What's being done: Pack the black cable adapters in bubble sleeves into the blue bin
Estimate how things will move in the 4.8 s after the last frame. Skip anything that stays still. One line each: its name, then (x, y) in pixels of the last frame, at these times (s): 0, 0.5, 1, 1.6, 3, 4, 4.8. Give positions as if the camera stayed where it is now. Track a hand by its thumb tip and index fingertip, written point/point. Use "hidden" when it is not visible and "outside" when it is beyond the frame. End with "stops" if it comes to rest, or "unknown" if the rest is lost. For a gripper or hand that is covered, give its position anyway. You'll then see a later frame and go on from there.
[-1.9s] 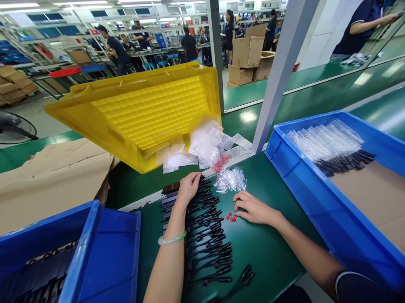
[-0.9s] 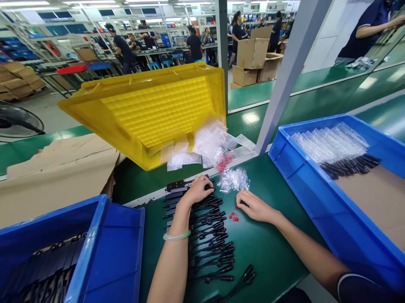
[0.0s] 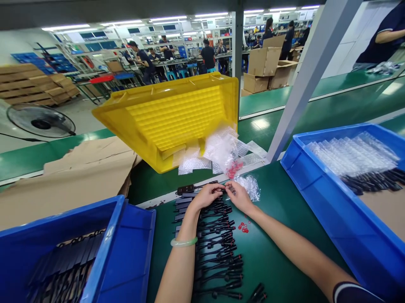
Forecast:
pile of clear plastic film scraps: (248, 187) (248, 187) (251, 188) (257, 184) stops
left hand: (222, 194)/(226, 191) (222, 191)/(225, 190) (217, 186)/(220, 181) (206, 180)/(210, 179) (210, 183)/(212, 184) (218, 195)/(216, 193) (219, 193)/(220, 190)
right hand: (227, 189)/(224, 187) (227, 190)/(223, 186) (230, 192)/(227, 185) (226, 195)/(220, 191) (226, 195)/(222, 196) (228, 189)/(224, 191) (232, 189)/(228, 191)

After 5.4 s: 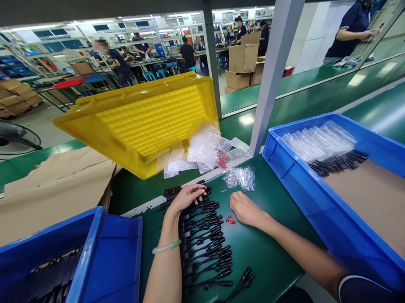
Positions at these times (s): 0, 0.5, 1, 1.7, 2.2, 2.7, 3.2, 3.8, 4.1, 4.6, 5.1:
left hand: (206, 190)/(206, 190) (206, 192)/(205, 191) (206, 192)/(204, 189) (203, 191)/(208, 184) (203, 191)/(205, 189) (206, 188)/(206, 190) (198, 185)/(198, 191) (199, 221)/(198, 205) (198, 260)/(187, 237) (203, 260)/(187, 238) outside
right hand: (235, 206)/(233, 212) (231, 207)/(232, 209) (209, 185)/(208, 188) (205, 186)/(204, 186) (206, 187)/(205, 188) (216, 173)/(215, 172) stops

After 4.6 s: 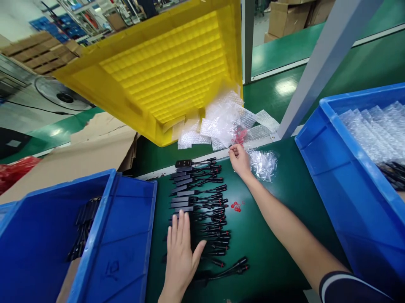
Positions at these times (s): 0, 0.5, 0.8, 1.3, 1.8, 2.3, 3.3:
black cable adapter: (206, 277) (206, 277) (202, 282) outside outside outside outside
left hand: (199, 238)/(185, 217) (185, 292)/(172, 271) (188, 296)/(191, 280) outside outside/(163, 274) outside/(178, 297) outside
right hand: (230, 151)/(229, 150) (229, 151)/(228, 150) (226, 159)/(224, 157) (213, 243)/(214, 244) outside outside outside

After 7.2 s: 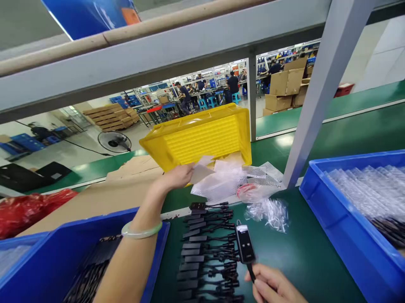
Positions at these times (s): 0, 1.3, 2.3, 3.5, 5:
black cable adapter: (245, 246) (223, 277) outside outside (349, 274)
black cable adapter: (190, 295) (190, 295) (190, 295) (190, 295) outside
clear bubble sleeve: (201, 170) (177, 272) (168, 286) outside (347, 270)
left hand: (195, 170)/(197, 173) outside (178, 297)/outside outside outside
right hand: (253, 277)/(244, 284) (243, 300)/(236, 295) outside outside (308, 272)/(307, 260)

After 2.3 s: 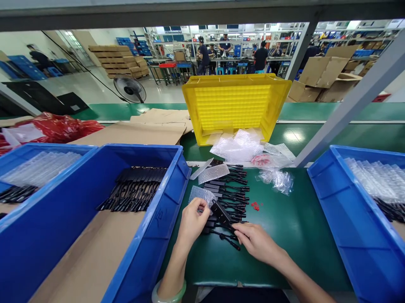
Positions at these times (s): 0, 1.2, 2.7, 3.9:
black cable adapter: (221, 214) (250, 243) (332, 219) (328, 219)
black cable adapter: (208, 231) (208, 231) (193, 246) (222, 254)
clear bubble sleeve: (202, 199) (244, 240) (332, 217) (318, 209)
left hand: (206, 207)/(207, 211) (232, 238)/(238, 227) (196, 249)/(189, 244) (220, 260)/(224, 244)
right hand: (237, 231)/(232, 237) (260, 241)/(250, 239) (298, 219)/(298, 214) (237, 242)/(225, 239)

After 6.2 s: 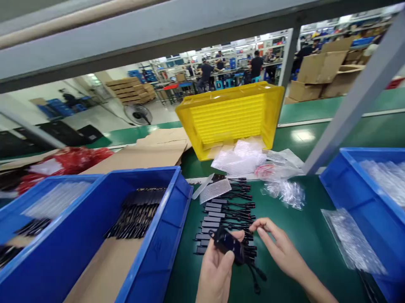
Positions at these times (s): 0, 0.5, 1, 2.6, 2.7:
black cable adapter: (229, 245) hidden hidden (233, 297) outside
clear bubble sleeve: (215, 190) (217, 189) (187, 217) (217, 294) outside
left hand: (230, 249)/(231, 235) (226, 201)/(220, 191) (184, 223)/(188, 222) outside outside/(230, 289)

